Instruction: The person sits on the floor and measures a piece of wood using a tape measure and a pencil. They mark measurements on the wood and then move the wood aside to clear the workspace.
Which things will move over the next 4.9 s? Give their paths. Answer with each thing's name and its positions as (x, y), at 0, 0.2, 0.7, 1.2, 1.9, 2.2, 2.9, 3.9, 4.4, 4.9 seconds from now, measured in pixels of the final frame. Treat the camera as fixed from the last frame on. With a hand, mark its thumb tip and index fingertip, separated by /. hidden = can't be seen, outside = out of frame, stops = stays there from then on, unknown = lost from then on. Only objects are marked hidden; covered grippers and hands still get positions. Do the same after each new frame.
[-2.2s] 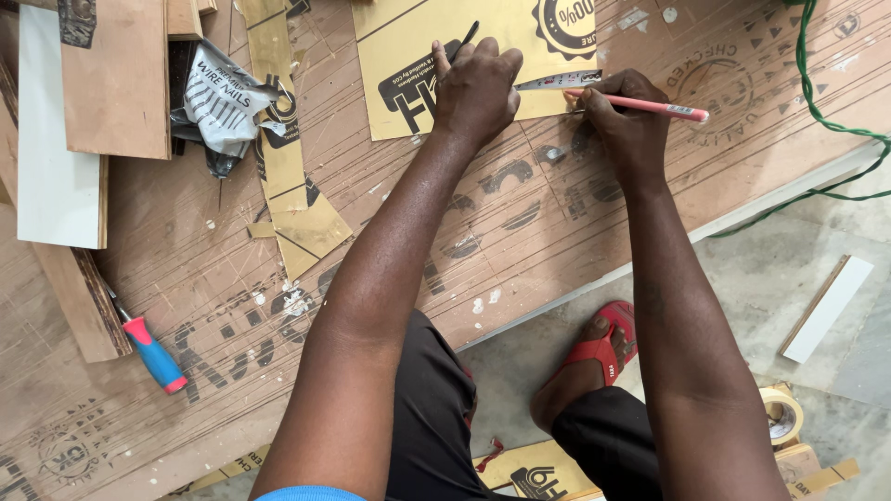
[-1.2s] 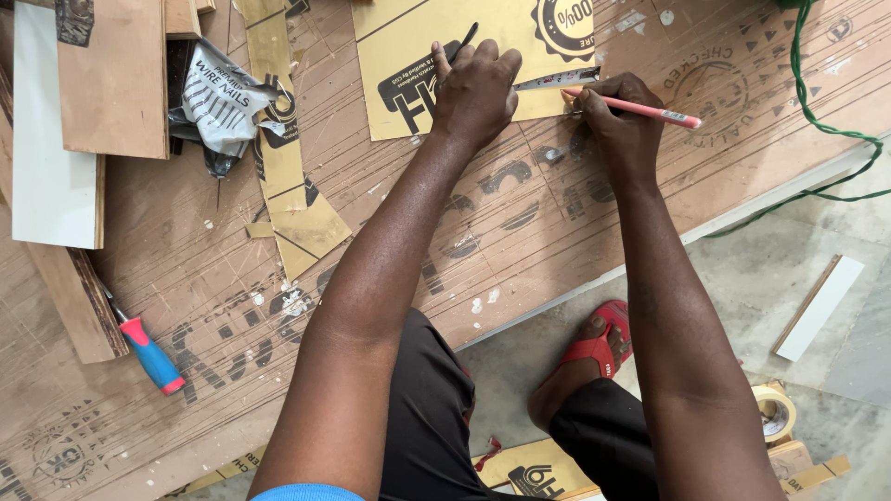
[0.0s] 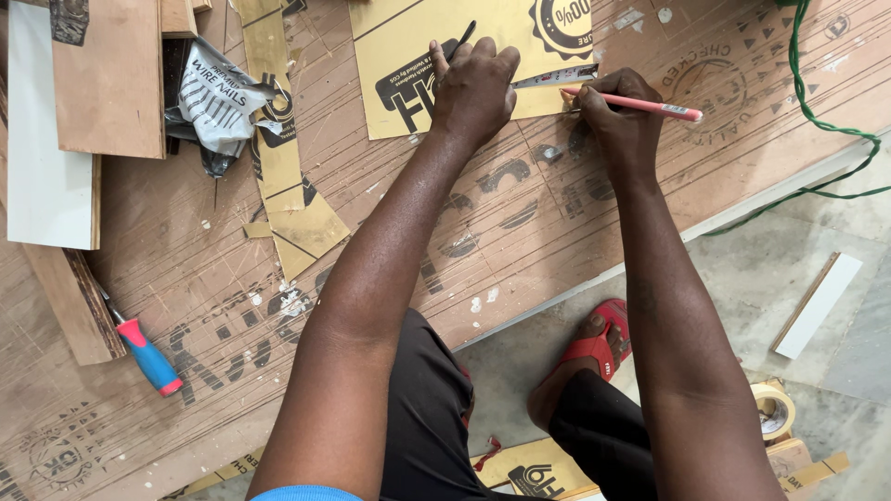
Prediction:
blue tape measure: (482, 79) (481, 78) (479, 79) (470, 61) outside outside outside outside outside outside
pink pencil: (632, 103) (631, 102) (629, 104) (645, 120) outside outside outside outside outside outside
left hand: (501, 84)/(504, 71) (501, 85)/(502, 72) (499, 87)/(500, 75) (490, 63)/(491, 57) outside outside outside outside outside outside
right hand: (582, 88)/(590, 97) (579, 86)/(589, 98) (579, 90)/(589, 100) (617, 71)/(610, 66) outside outside outside outside outside outside

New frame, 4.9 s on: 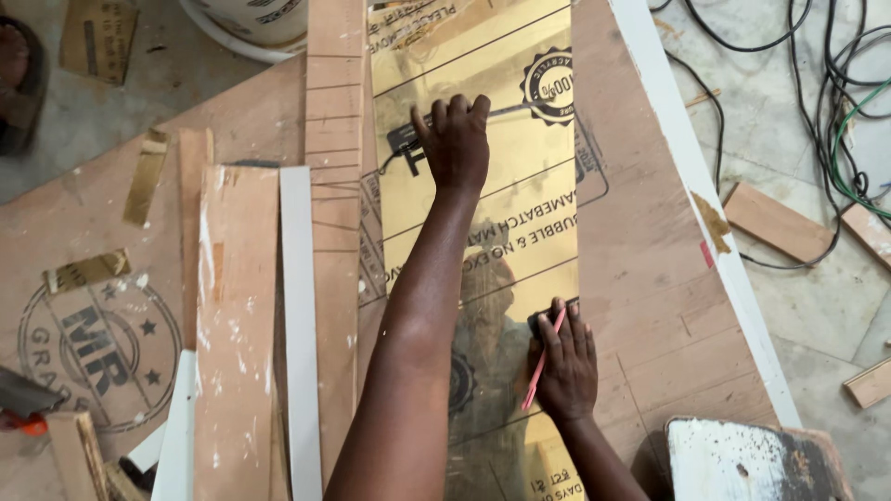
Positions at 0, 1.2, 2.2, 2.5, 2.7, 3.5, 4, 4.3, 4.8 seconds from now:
blue tape measure: (459, 125) (466, 67) (475, 28) (478, 27) (482, 27) (469, 23) (429, 16) (431, 24) (435, 23)
pink pencil: (544, 359) (550, 47) (532, 57) (531, 61) (532, 63) (531, 60) (541, 48) (578, 55) (612, 17)
left hand: (469, 112)/(475, 107) (492, 45)/(495, 32) (499, 13)/(500, 5) (497, 12)/outside (497, 15)/(503, 3) (484, 5)/outside (444, 8)/(449, 4) (441, 14)/(446, 9) (437, 17)/(447, 4)
right hand: (536, 341)/(542, 314) (552, 29)/(559, 11) (527, 47)/(534, 22) (522, 58)/(531, 28) (524, 54)/(532, 28) (523, 51)/(534, 23) (532, 34)/(544, 1) (565, 22)/outside (576, 15)/(574, 12)

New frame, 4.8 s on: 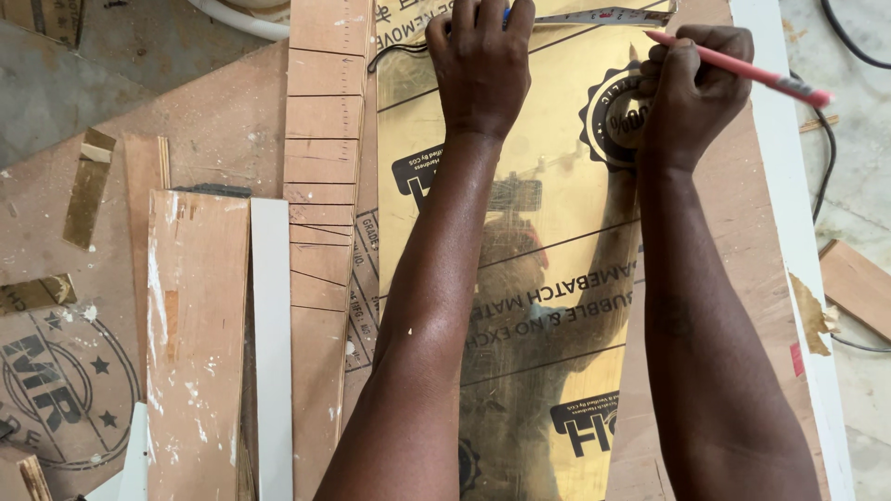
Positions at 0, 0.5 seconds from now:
right hand: (686, 48)/(684, 46) (673, 25)/(671, 32)

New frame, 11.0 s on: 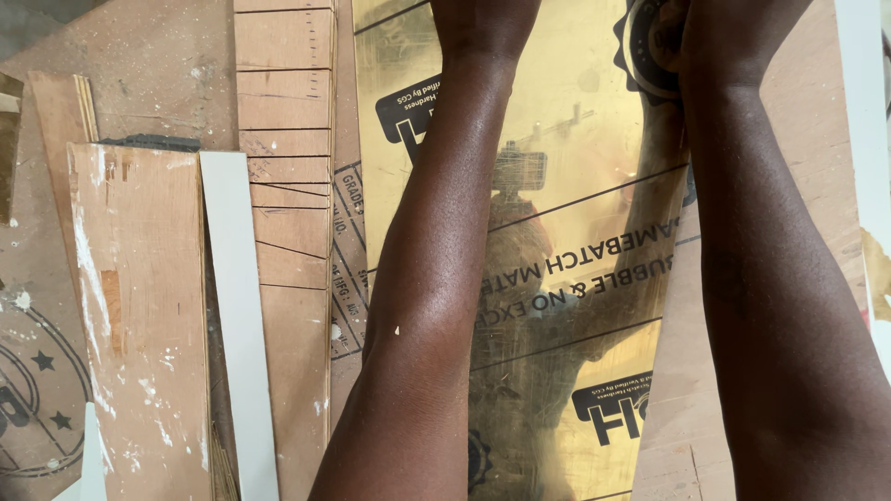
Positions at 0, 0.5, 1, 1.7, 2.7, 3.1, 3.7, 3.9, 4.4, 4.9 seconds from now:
blue tape measure: hidden hidden hidden (558, 400) outside outside outside outside outside outside
pink pencil: hidden hidden hidden (627, 278) (563, 342) (551, 348) (565, 496) outside outside outside
gold printed acrylic sheet: (536, 306) (536, 306) (536, 306) (536, 306) (536, 306) (546, 347) (535, 413) (516, 434) (511, 473) (525, 470)

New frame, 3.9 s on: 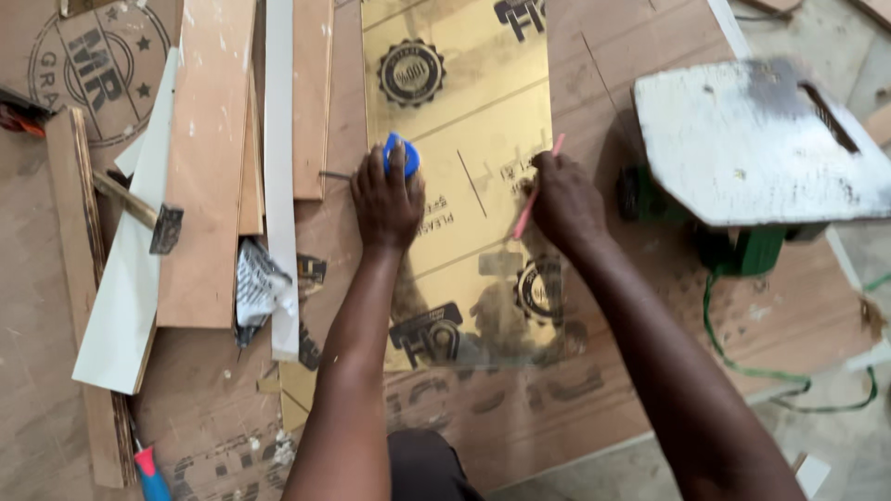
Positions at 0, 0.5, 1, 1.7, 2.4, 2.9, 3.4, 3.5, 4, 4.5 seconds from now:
blue tape measure: (400, 159) (371, 177) (371, 177) (371, 177) (371, 177) (371, 177) (371, 177) (371, 177) (377, 133) (358, 166)
pink pencil: (537, 189) (564, 257) (560, 269) (582, 234) (562, 297) (557, 257) (566, 243) (541, 240) (498, 244) (496, 239)
gold printed acrylic sheet: (466, 132) (469, 198) (469, 126) (468, 86) (472, 105) (447, 121) (450, 138) (452, 124) stops
left hand: (421, 178)/(397, 143) (422, 220)/(384, 192) (429, 233)/(394, 196) (432, 248)/(397, 210) (425, 291)/(392, 250) (422, 274)/(385, 234) (417, 249)/(394, 215) (421, 245)/(398, 211) (417, 132)/(388, 75) (391, 175)/(388, 153)
right hand: (531, 192)/(540, 167) (561, 246)/(559, 237) (562, 269)/(570, 255) (571, 240)/(594, 221) (559, 287)/(570, 277) (556, 262)/(562, 243) (559, 244)/(564, 224) (533, 247)/(540, 219) (505, 253)/(499, 220) (500, 249)/(498, 216)

